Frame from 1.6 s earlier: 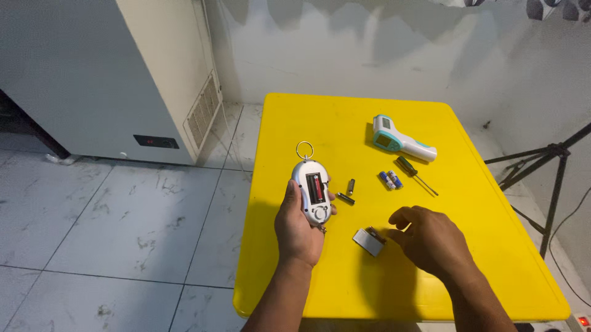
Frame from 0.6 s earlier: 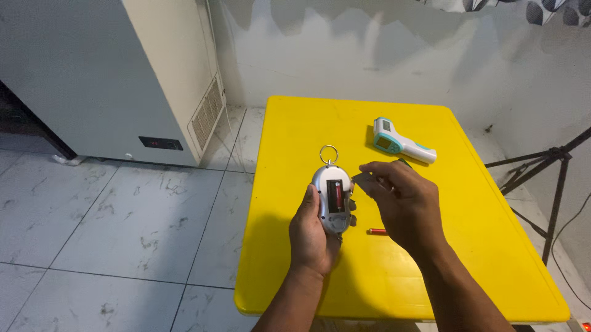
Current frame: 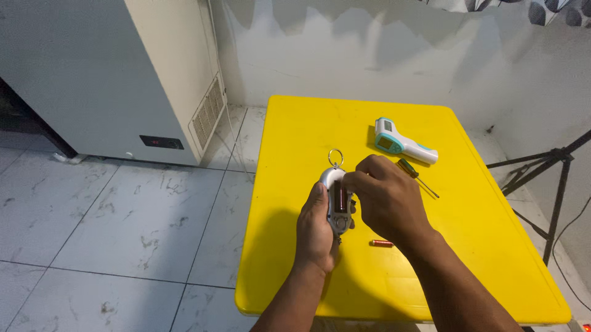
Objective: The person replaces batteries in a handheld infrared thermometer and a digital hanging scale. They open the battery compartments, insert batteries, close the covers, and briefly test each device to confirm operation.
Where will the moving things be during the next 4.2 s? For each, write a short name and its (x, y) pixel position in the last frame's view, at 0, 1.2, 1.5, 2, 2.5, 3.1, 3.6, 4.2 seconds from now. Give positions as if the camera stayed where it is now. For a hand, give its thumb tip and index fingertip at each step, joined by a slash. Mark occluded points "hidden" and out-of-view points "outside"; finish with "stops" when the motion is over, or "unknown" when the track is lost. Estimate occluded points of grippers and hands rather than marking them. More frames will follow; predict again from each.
silver digital hanging scale: (336, 200) (321, 197) (334, 197) (339, 200) (339, 203) (341, 200) (328, 195) (321, 195)
silver battery cover: (345, 181) (353, 180) (355, 180) (350, 185) (366, 185) (354, 188) (385, 178) hidden
red battery: (343, 197) (327, 193) (338, 194) (344, 199) (346, 200) (369, 194) (387, 189) (373, 199)
left hand: (317, 187)/(339, 181) (299, 183)/(322, 177) (310, 185)/(335, 178) (322, 188)/(341, 181) (317, 190)/(341, 185) (326, 192)/(342, 179) (306, 186)/(327, 177) (300, 186)/(320, 176)
right hand: (357, 187)/(351, 188) (369, 190)/(380, 179) (360, 182)/(362, 176) (352, 186)/(349, 182) (372, 184)/(371, 178) (352, 192)/(360, 197) (385, 183)/(385, 183) (394, 195)/(395, 191)

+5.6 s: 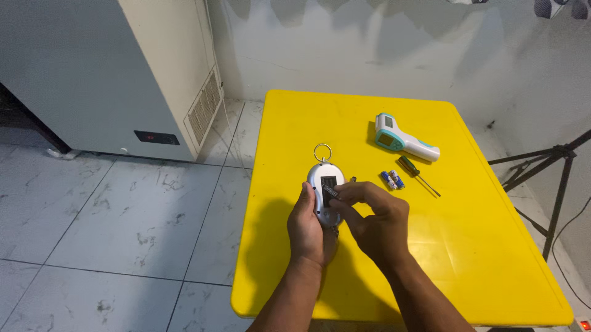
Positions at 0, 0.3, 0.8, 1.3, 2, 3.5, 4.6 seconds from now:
silver digital hanging scale: (326, 194) (327, 193) (323, 195) (326, 195) (337, 196) stops
silver battery cover: hidden (395, 221) (395, 221) (395, 221) (395, 221) hidden (356, 195)
black battery: (353, 180) (353, 180) (353, 180) (360, 177) (369, 174) (343, 194) (341, 195)
left hand: (301, 186)/(327, 177) (302, 186)/(327, 179) (297, 185)/(323, 175) (324, 193)/(328, 175) (336, 197)/(335, 177) (337, 196)/(336, 176) (310, 187)/(327, 175)
right hand: (336, 205)/(343, 195) (329, 208)/(335, 198) (367, 172)/(369, 164) (352, 186)/(348, 182) (375, 176)/(372, 162) (363, 192)/(365, 186) (366, 197)/(367, 194)

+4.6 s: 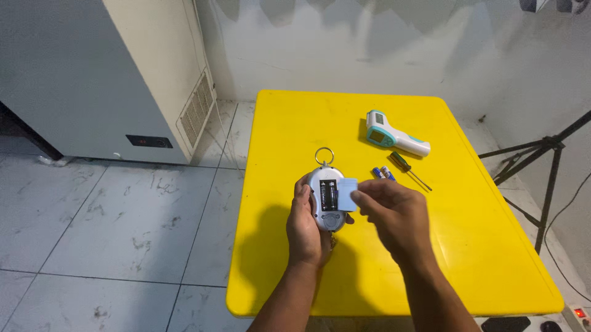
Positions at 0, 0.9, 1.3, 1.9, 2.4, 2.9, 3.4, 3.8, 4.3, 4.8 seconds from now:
silver digital hanging scale: (328, 198) (327, 200) (319, 192) (315, 194) (330, 199) (328, 198) (324, 194) (326, 187) (350, 186) (349, 185)
silver battery cover: (347, 195) (328, 180) (327, 220) (342, 214) (335, 194) (329, 193) (324, 191) hidden hidden hidden
black battery: (324, 196) (324, 198) (317, 192) (311, 190) hidden hidden hidden hidden hidden hidden
black battery: (332, 195) (332, 198) (324, 190) (320, 187) hidden hidden hidden hidden hidden hidden
left hand: (302, 187)/(319, 175) (300, 184)/(324, 175) (307, 186)/(311, 173) (326, 200)/(310, 174) (305, 189)/(320, 176) (331, 190)/(324, 176) (297, 185)/(316, 168) (300, 183)/(313, 162) (309, 189)/(304, 173) (305, 192)/(305, 178)
right hand: (358, 196)/(359, 193) (342, 176)/(340, 173) (338, 200)/(341, 195) (352, 211)/(351, 202) (350, 190)/(355, 185) (347, 195)/(363, 188) (339, 211)/(343, 194) (329, 205)/(335, 181) (353, 195)/(339, 175) (354, 197)/(339, 175)

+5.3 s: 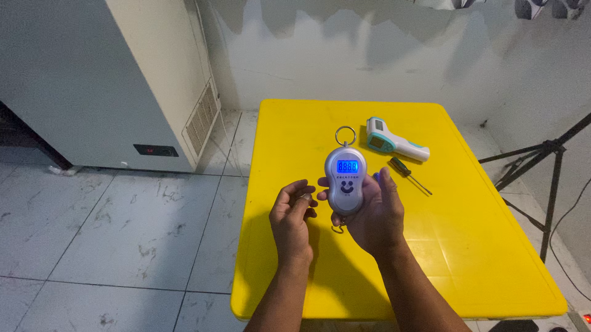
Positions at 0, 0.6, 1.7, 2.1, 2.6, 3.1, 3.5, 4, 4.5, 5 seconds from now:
silver digital hanging scale: (346, 180) (355, 179) (353, 177) (357, 154) (353, 152) (358, 150) (370, 130) (353, 141) (314, 160) (317, 153)
left hand: (307, 196)/(306, 184) (307, 196)/(307, 183) (308, 196)/(309, 185) (348, 222)/(349, 223) (347, 230)/(346, 237) (348, 232)/(349, 236) (345, 242)/(343, 232) (315, 219)/(309, 211) (300, 219)/(291, 210) (298, 219)/(293, 212)
right hand: (389, 169)/(337, 167) (410, 168)/(340, 166) (403, 166)/(342, 165) (397, 140)/(350, 139) (384, 135)/(340, 139) (387, 134)/(343, 136) (398, 123)/(352, 124) (378, 134)/(342, 138) (332, 155)/(324, 160) (334, 152)/(334, 153)

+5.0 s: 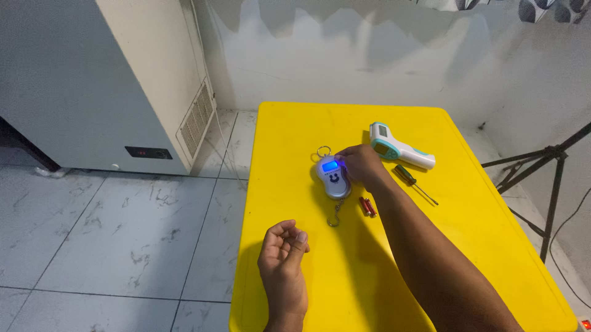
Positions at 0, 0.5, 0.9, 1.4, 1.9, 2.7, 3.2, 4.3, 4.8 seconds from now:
left hand: (303, 235)/(296, 226) (294, 231)/(302, 225) (209, 198)/(263, 179) outside/(273, 226) unknown
right hand: (337, 158)/(337, 158) (413, 162)/(400, 160) outside/(545, 254) unknown

